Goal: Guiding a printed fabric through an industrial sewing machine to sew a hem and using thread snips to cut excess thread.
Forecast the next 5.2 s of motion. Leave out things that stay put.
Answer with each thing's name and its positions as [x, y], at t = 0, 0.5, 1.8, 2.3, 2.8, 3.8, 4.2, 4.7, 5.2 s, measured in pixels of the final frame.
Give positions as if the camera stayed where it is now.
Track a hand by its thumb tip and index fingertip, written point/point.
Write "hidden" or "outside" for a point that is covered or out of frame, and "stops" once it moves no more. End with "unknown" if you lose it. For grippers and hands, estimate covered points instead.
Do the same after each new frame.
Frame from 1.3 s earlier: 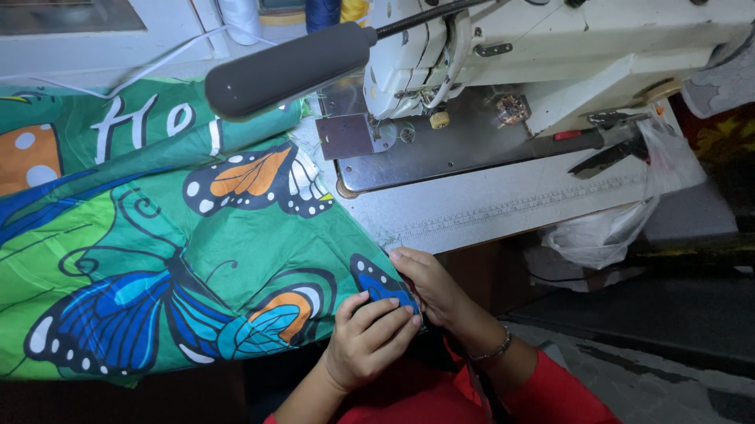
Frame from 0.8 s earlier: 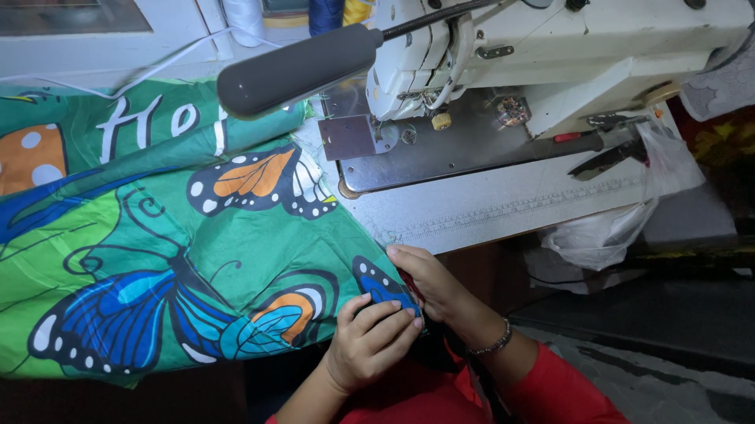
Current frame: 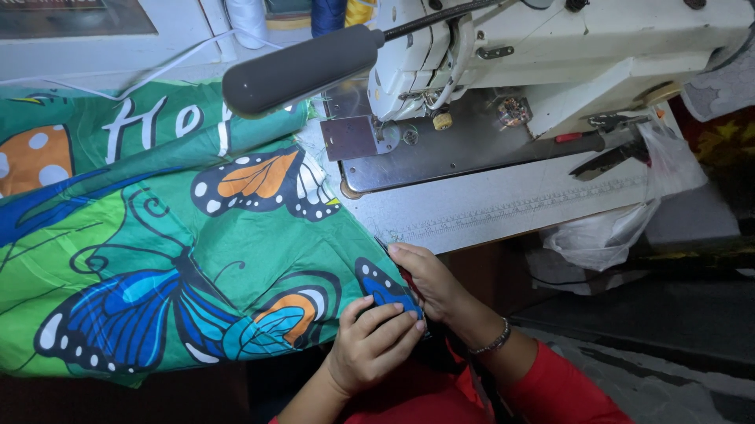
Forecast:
green butterfly-print fabric: [184, 230] [184, 229] [183, 230] [185, 232] [212, 245] [203, 259] [185, 229] [165, 231] [157, 237]
black thread snips: [408, 280] [408, 283] [417, 241] [430, 204] [418, 287] [437, 278] [418, 258] [391, 232] [375, 227]
left hand: [415, 328]/[422, 328] [417, 334]/[424, 335] [400, 346]/[403, 343] [419, 366]/[418, 355] [444, 390]/[455, 374] [367, 239]/[365, 216] [357, 215]/[361, 213] [340, 202]/[367, 192] [338, 202]/[368, 187]
right hand: [389, 247]/[389, 266] [382, 240]/[388, 266] [416, 222]/[403, 246] [416, 210]/[400, 202] [411, 308]/[427, 303] [445, 292]/[433, 273] [421, 274]/[417, 248] [395, 244]/[396, 227] [380, 238]/[382, 226]

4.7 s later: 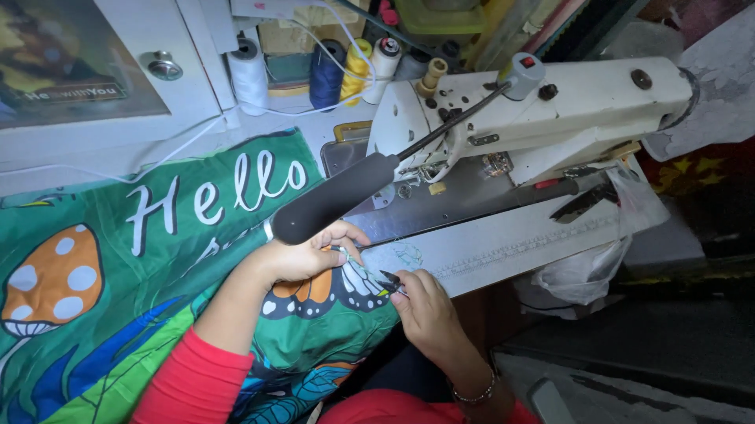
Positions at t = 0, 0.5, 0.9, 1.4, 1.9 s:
black thread snips: [392, 283] [376, 278] [377, 275] [384, 280] [369, 267]
left hand: [343, 256]/[368, 246] [342, 258]/[369, 242] [343, 255]/[366, 235] stops
right hand: [396, 295]/[396, 277] [382, 289]/[383, 277] [385, 285]/[383, 278] [392, 292]/[390, 281] [374, 277]/[373, 267]

